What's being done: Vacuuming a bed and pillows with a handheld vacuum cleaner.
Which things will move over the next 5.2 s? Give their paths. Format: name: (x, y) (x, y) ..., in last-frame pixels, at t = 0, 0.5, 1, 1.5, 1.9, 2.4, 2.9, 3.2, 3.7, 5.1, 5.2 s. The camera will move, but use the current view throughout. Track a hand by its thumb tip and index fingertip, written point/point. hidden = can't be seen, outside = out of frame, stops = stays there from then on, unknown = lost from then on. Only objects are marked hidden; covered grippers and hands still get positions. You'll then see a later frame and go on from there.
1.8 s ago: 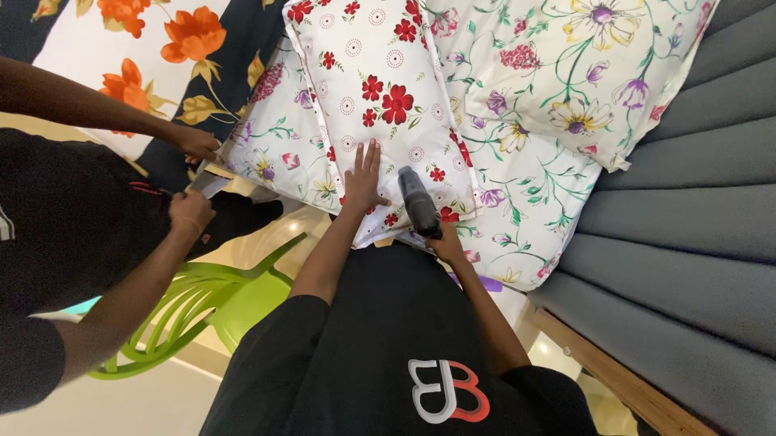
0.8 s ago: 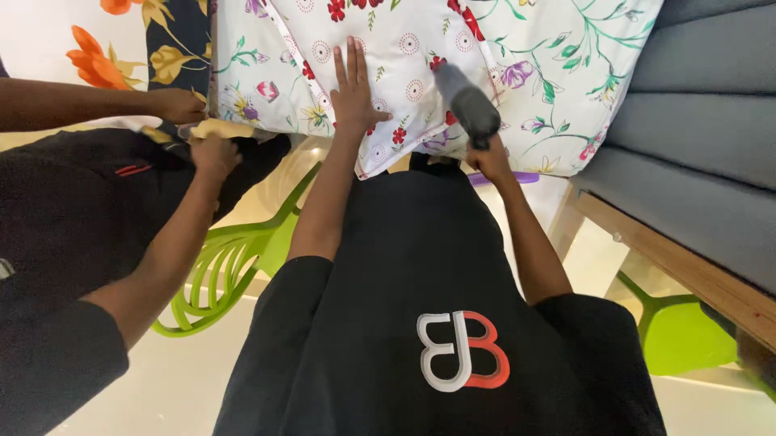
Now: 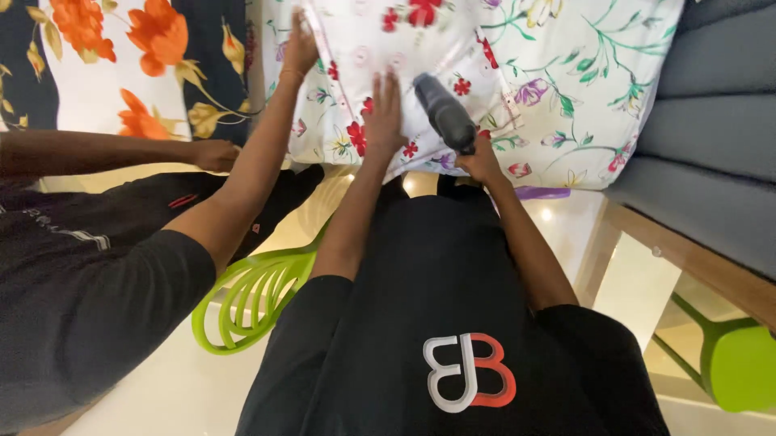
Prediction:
black handheld vacuum cleaner: (447, 116) (438, 138) (422, 106) (432, 128) (448, 79) (457, 99) (427, 111) (457, 117) (425, 69) (442, 130) (432, 121)
left hand: (401, 139)/(393, 76) (390, 141)/(370, 91) (376, 142)/(386, 107) (388, 153)/(388, 112) (388, 152)/(386, 114) (390, 151)/(383, 117) (387, 153)/(386, 119) (367, 109)/(366, 96) (560, 171)/(569, 143) (371, 135)/(333, 90) (371, 139)/(332, 97)
right hand: (456, 162)/(461, 154) (458, 185)/(461, 168) (430, 152)/(438, 150) (453, 174)/(464, 159) (453, 131)/(462, 133) (461, 158)/(472, 160) (439, 153)/(447, 150) (472, 168)/(481, 165) (428, 135)/(436, 132) (448, 181)/(453, 181) (440, 175)/(448, 175)

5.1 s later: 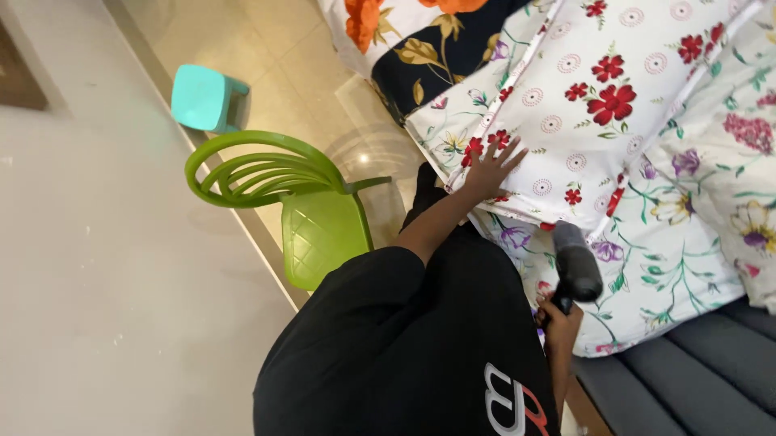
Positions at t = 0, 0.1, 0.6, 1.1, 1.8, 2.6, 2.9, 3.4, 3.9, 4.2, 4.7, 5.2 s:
black handheld vacuum cleaner: (577, 266) (586, 259) (543, 223) (612, 278) (540, 272) (623, 211) (554, 265) (642, 250) (562, 279) (564, 308) (561, 270) (628, 281)
left hand: (505, 200)/(527, 151) (500, 202)/(520, 154) (497, 207)/(518, 162) (496, 209)/(515, 160) (513, 206)/(546, 189) (508, 215)/(542, 211) (504, 210)/(545, 211) (503, 208)/(533, 213) (503, 210)/(529, 215) (502, 215)/(530, 218) (503, 222)/(527, 221) (466, 210)/(487, 203)
right hand: (541, 298)/(544, 302) (549, 295)/(554, 300) (520, 253)/(524, 253) (562, 304)/(567, 301) (513, 302)/(516, 298) (585, 236)/(581, 242) (525, 288)/(528, 293) (595, 269)/(593, 269) (531, 298)/(538, 293) (539, 334)/(546, 347) (533, 298)/(537, 306) (584, 305)/(588, 314)

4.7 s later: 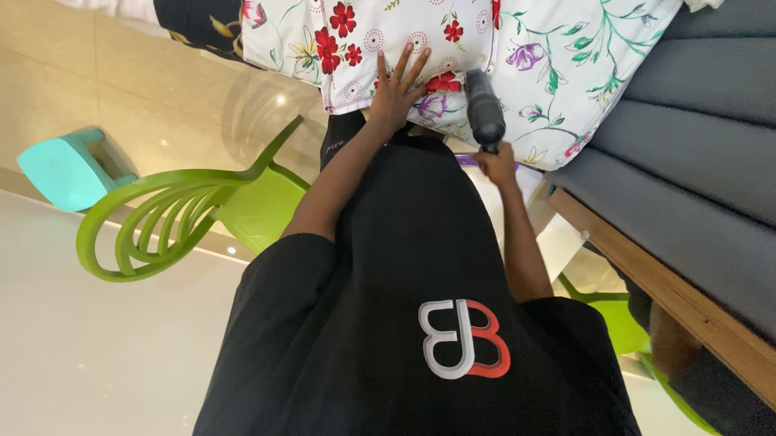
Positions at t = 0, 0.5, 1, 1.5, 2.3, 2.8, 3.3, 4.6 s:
black handheld vacuum cleaner: (485, 111) (544, 88) (460, 96) (506, 53) (489, 109) outside (426, 88) (404, 28)
left hand: (405, 97)/(428, 81) (360, 111)/(375, 89) (359, 114)/(369, 98) (364, 122)/(371, 106) (370, 119)/(385, 93) (396, 102)/(414, 59) (400, 108)/(407, 76) (390, 100)/(395, 78)
right hand: (474, 155)/(481, 161) (514, 139)/(522, 146) (450, 145)/(455, 145) (481, 119)/(486, 117) (484, 162)/(492, 167) (431, 62)/(440, 59) (421, 143)/(429, 145) (387, 80)/(389, 89)

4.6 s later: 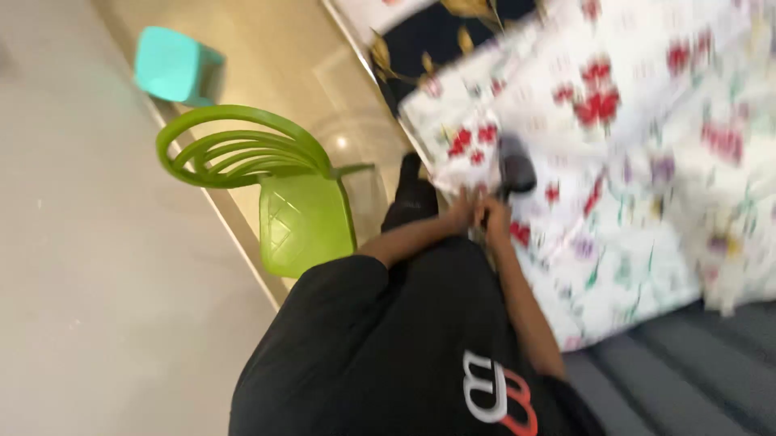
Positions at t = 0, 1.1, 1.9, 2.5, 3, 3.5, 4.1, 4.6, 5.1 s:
black handheld vacuum cleaner: (515, 168) (559, 200) (578, 201) (559, 191) (584, 177) (544, 214) (523, 191) (533, 211) (526, 177)
left hand: (463, 207)/(476, 194) (489, 179)/(512, 141) (484, 179)/(504, 140) (478, 175)/(501, 139) (480, 187)/(498, 151) (479, 191)/(502, 150) (474, 187)/(499, 156) (474, 183)/(498, 146) (468, 187)/(494, 151)
right hand: (482, 193)/(480, 200) (528, 236)/(536, 239) (537, 232)/(543, 238) (527, 219)/(528, 230) (543, 206)/(545, 222) (521, 246)/(526, 256) (503, 218)/(508, 224) (524, 247)/(536, 261) (511, 214)/(519, 218)

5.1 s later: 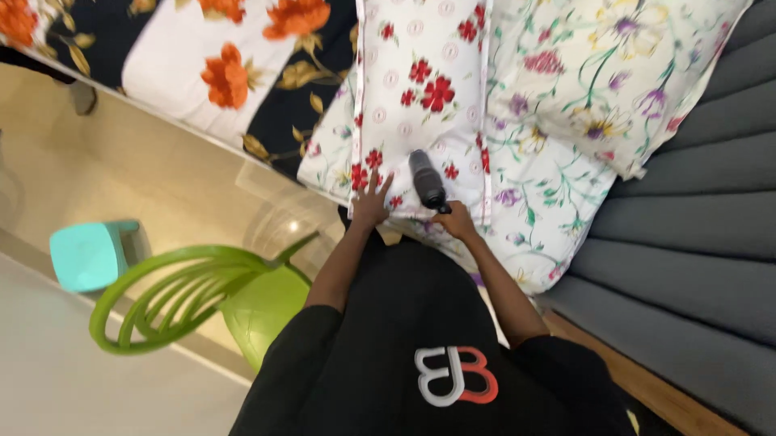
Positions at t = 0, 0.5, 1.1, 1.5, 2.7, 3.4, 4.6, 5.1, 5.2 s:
black handheld vacuum cleaner: (428, 183) (428, 225) (474, 178) (433, 202) (441, 179) (425, 203) (494, 182) (459, 180) (459, 191)
left hand: (386, 213)/(391, 173) (394, 192)/(375, 176) (392, 200)/(352, 187) (392, 198)/(355, 183) (392, 205)/(353, 190) (387, 206)/(352, 193) (391, 189)/(410, 151) stops
right hand: (432, 219)/(441, 219) (460, 253)/(462, 236) (513, 193)/(513, 175) (484, 206)/(480, 189) (486, 179)/(483, 166) (464, 219)/(466, 206) (474, 213)/(476, 220) (440, 207)/(444, 217) (440, 222)/(446, 230)

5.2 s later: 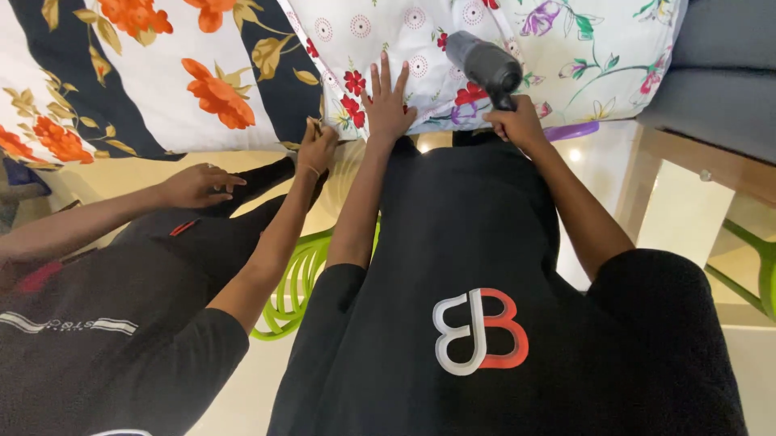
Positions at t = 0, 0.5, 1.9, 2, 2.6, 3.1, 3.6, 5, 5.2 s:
black handheld vacuum cleaner: (487, 65) (428, 26) (446, 82) (453, 110) (426, 166) (462, 149) (484, 167) (506, 139) (510, 137)
left hand: (414, 114)/(407, 63) (411, 115)/(403, 64) (382, 125)/(375, 82) (379, 122)/(373, 89) (403, 125)/(412, 68) (400, 134)/(409, 69) (395, 144)/(385, 130) (442, 126)/(443, 126) (443, 125)/(444, 124)
right hand: (483, 116)/(496, 120) (441, 75)/(454, 76) (459, 132)/(470, 116) (472, 153)/(480, 137) (470, 184)/(467, 165) (501, 171)/(507, 153) (517, 212)/(523, 197) (560, 143)/(549, 122) (569, 140)/(557, 119)

